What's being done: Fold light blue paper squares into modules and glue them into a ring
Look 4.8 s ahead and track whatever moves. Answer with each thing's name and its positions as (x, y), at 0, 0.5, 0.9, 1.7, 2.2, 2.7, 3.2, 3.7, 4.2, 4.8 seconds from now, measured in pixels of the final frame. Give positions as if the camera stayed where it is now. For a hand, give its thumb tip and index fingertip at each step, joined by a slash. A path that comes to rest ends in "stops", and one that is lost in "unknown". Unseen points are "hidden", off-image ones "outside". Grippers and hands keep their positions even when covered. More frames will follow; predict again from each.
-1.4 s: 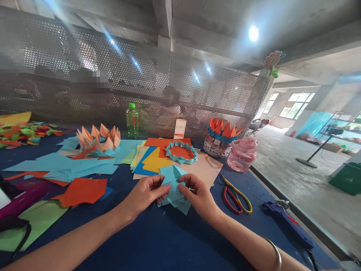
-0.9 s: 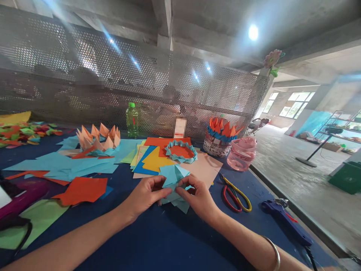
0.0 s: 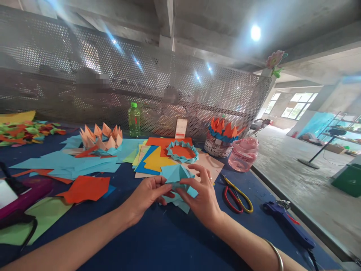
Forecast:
right hand: (180, 187)/(180, 183) (180, 193)/(176, 197) (182, 191)/(180, 195) (181, 196)/(176, 201) (179, 197)/(179, 204) (180, 196)/(177, 201) (180, 195)/(175, 196) (179, 196)/(171, 191) (175, 189)/(173, 185) (177, 189)/(176, 190)

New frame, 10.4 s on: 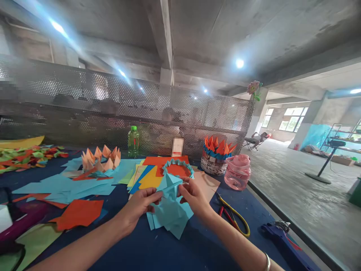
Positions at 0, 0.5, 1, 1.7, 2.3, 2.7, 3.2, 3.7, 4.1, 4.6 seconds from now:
light blue folded origami paper: (170, 187) (171, 194) (169, 194) (170, 193) stops
left hand: (165, 192)/(160, 200) (168, 196)/(169, 201) (168, 199)/(166, 204) (171, 205)/(171, 204) (171, 203)/(170, 208) (169, 201)/(170, 208) (168, 202)/(169, 209) (167, 202)/(169, 208) stops
right hand: (180, 186)/(179, 182) (171, 204)/(176, 186) (179, 200)/(179, 190) (173, 204)/(173, 204) (172, 205)/(169, 201) (174, 204)/(170, 201) (175, 205)/(169, 202) (175, 206)/(169, 205) (175, 206)/(169, 204) (174, 207)/(168, 202)

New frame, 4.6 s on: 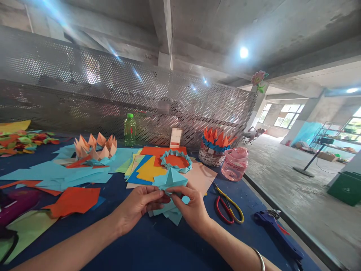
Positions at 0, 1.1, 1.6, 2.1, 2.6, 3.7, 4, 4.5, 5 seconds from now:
right hand: (173, 196)/(166, 191) (172, 197)/(164, 195) (172, 198)/(164, 196) (171, 195)/(176, 200) (167, 193)/(166, 200) (168, 196)/(173, 202) (169, 197)/(171, 202) (173, 190)/(175, 186) (176, 191)/(182, 184)

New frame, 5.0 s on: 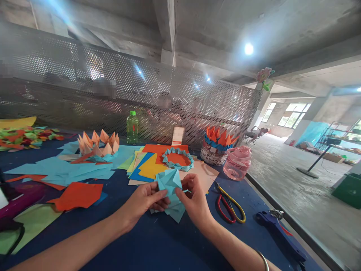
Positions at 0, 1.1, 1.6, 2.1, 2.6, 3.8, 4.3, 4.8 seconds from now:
light blue folded origami paper: (170, 183) (170, 182) (171, 181) (171, 181) (170, 183) (170, 187) (169, 186) (164, 189)
left hand: (170, 190)/(169, 195) (170, 194)/(169, 199) (170, 193)/(164, 201) (170, 193)/(164, 202) (171, 194)/(167, 202) (168, 193)/(170, 184) (169, 191)/(171, 189) (163, 183)/(165, 182)
right hand: (177, 189)/(183, 182) (172, 196)/(169, 193) (172, 193)/(171, 191) (172, 193)/(170, 191) (176, 191)/(178, 180) (178, 188)/(180, 177) (174, 194)/(176, 180) (165, 210)/(167, 186)

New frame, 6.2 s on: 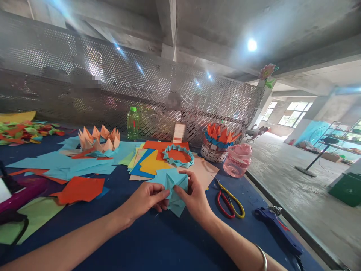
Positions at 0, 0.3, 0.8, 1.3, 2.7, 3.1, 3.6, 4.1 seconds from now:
light blue folded origami paper: (171, 182) (171, 182) (172, 181) (172, 181) (167, 201) (169, 198) (171, 197) (166, 195)
left hand: (173, 192)/(167, 202) (174, 193)/(167, 203) (170, 189)/(166, 198) (171, 188)/(166, 198) (166, 209)/(167, 205) (167, 204)/(167, 206) (164, 203)/(164, 209) (166, 201)/(169, 189)
right hand: (176, 188)/(180, 174) (176, 187)/(180, 173) (171, 193)/(177, 176) (173, 189)/(176, 176) (179, 202)/(168, 196) (179, 203)/(174, 205) (181, 203)/(179, 205) (188, 196)/(183, 200)

